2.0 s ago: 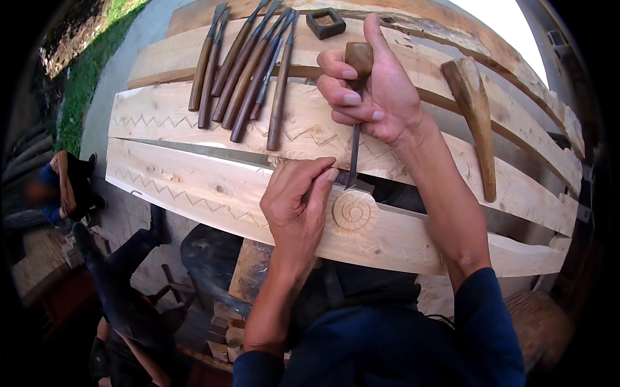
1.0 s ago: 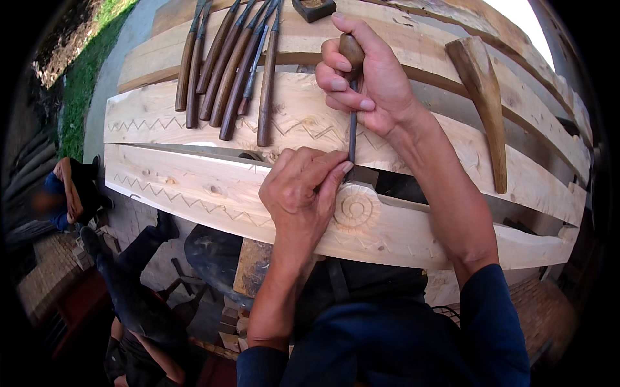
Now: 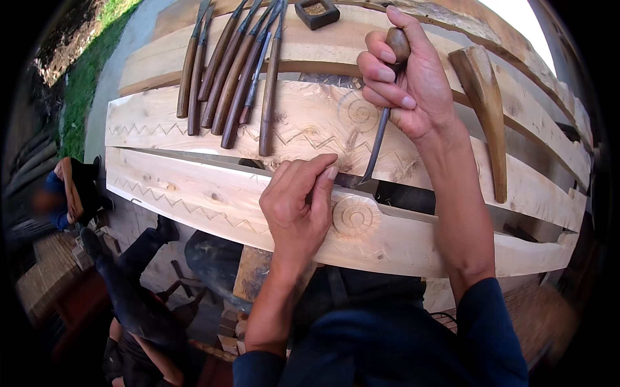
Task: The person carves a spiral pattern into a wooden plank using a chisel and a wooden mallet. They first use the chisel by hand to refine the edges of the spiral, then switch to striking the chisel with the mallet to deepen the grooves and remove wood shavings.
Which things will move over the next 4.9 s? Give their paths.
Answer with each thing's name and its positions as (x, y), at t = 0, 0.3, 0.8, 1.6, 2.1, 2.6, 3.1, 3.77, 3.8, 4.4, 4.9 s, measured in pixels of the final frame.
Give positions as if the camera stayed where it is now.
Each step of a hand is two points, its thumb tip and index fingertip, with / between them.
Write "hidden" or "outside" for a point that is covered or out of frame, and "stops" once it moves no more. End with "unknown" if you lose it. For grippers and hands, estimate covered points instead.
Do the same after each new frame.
wooden-handled carving chisel: (387, 108) (366, 114) (362, 114) (362, 114) (361, 116) (365, 120) (391, 110) (380, 113) (379, 113) (410, 263) (383, 257)
left hand: (330, 169)/(331, 156) (344, 175)/(343, 164) (346, 178)/(344, 169) (343, 180)/(344, 169) (342, 180)/(343, 169) (346, 174)/(345, 167) (299, 169)/(302, 150) (280, 172)/(283, 146) (279, 172)/(282, 145) (378, 254)/(374, 227) (372, 244)/(368, 211)
right hand: (389, 9)/(387, 57) (362, 19)/(362, 74) (359, 23)/(362, 77) (359, 24)/(357, 76) (352, 26)/(355, 76) (361, 32)/(361, 81) (395, 21)/(398, 64) (383, 21)/(388, 67) (382, 21)/(388, 67) (485, 379)/(466, 312) (402, 386)/(393, 315)

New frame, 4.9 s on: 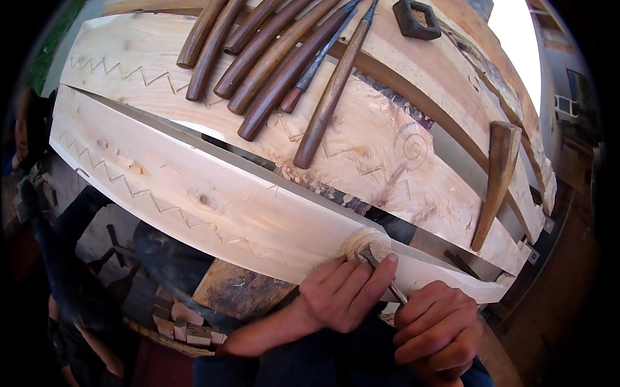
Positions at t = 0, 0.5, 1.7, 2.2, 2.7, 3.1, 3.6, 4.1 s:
wooden-handled carving chisel: (411, 306) (406, 294) (412, 294) (407, 294) (406, 296) (402, 303) (401, 297) (397, 302)
left hand: (377, 278)/(389, 251) (377, 263)/(386, 243) (374, 262)/(386, 242) (369, 270)/(379, 242) (377, 265)/(385, 245) (368, 282)/(379, 257) (372, 273)/(377, 253) (374, 272)/(378, 257)
right hand: outside/(431, 359) outside/(429, 346) outside/(435, 341) outside/(425, 344) outside/(424, 347) (473, 383)/(423, 347) (410, 351)/(414, 344) (453, 384)/(414, 349)

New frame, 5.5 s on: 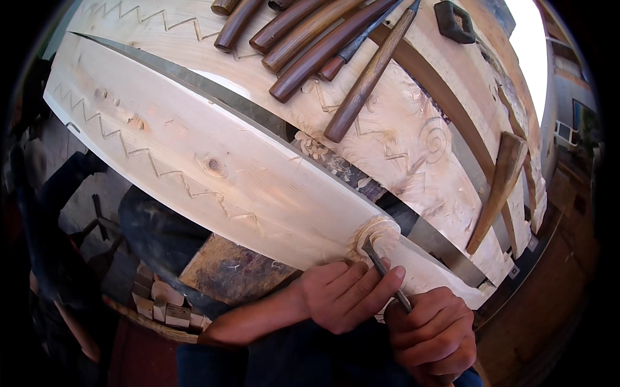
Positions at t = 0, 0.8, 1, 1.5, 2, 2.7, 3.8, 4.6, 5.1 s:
left hand: (386, 282)/(396, 265) (375, 267)/(390, 257) (373, 265)/(388, 255) (375, 265)/(385, 252) (381, 278)/(393, 263) (379, 277)/(387, 259) (387, 288)/(392, 273) (377, 287)/(388, 271) (381, 282)/(392, 268)
right hand: outside/(428, 365) outside/(416, 345) outside/(417, 342) outside/(414, 338) outside/(418, 352) outside/(420, 341) outside/(420, 348) (474, 385)/(424, 347) (471, 384)/(423, 344)

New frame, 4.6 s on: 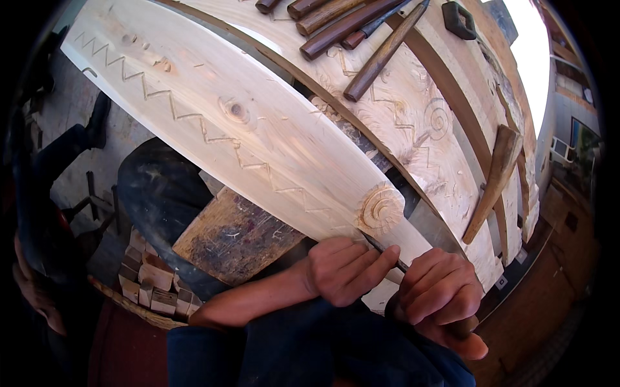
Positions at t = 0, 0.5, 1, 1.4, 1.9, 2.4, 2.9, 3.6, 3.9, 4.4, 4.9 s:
wooden-handled carving chisel: (415, 277) (418, 274) (415, 273) (417, 273) (416, 275) (419, 272) (417, 276) (416, 283) (414, 280) (413, 286) (411, 290)
right hand: (488, 358)/(434, 319) (486, 356)/(432, 315) (473, 365)/(427, 312) (485, 356)/(434, 315) (476, 362)/(430, 316) (490, 346)/(437, 314) (476, 357)/(429, 318) (462, 358)/(423, 327) (461, 357)/(422, 324) (455, 356)/(422, 327) (456, 363)/(422, 330)

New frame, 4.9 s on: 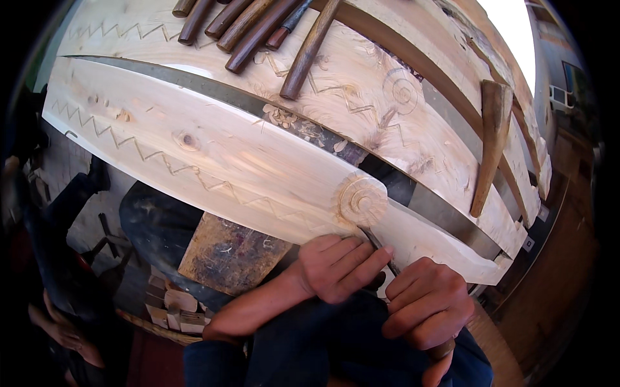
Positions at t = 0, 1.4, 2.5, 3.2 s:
wooden-handled carving chisel: (405, 283) (409, 271) (390, 281) (402, 307)
left hand: (379, 262)/(389, 244) (377, 247)/(388, 235) (371, 258)/(379, 242) (378, 271)/(399, 264)
right hand: (454, 365)/(422, 326) (443, 363)/(428, 316) (392, 373)/(397, 336) outside/(404, 349)

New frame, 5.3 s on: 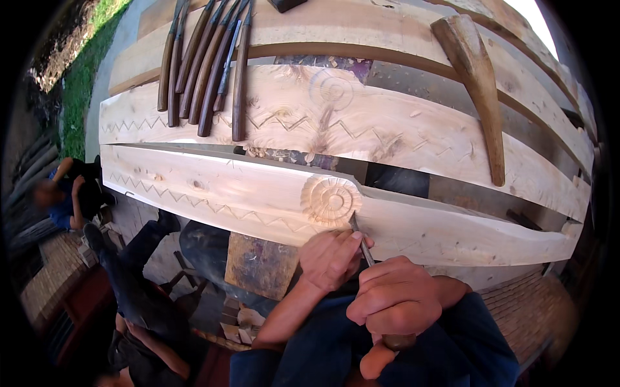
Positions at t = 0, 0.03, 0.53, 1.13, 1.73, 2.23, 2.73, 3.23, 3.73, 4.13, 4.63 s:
wooden-handled carving chisel: (375, 271) (375, 270) (404, 262) (402, 245) (394, 241) (404, 249) (397, 240) (397, 244) (394, 245) (401, 247) (398, 253)
left hand: (365, 236)/(360, 231) (364, 236)/(359, 230) (365, 228)/(375, 210) (363, 225)/(372, 202) (366, 224)/(371, 202) (370, 229)/(376, 205) (367, 223)/(372, 198) (372, 221)/(376, 198) (370, 226)/(374, 201) (366, 227)/(372, 206) (373, 232)/(378, 215)
right hand: (365, 383)/(366, 322) (365, 382)/(365, 321) (430, 370)/(415, 314) (466, 346)/(426, 287) (451, 347)/(408, 280) (457, 350)/(419, 303) (454, 350)/(417, 290) (422, 357)/(410, 294) (420, 360)/(405, 299) (453, 344)/(428, 297) (449, 359)/(423, 306)

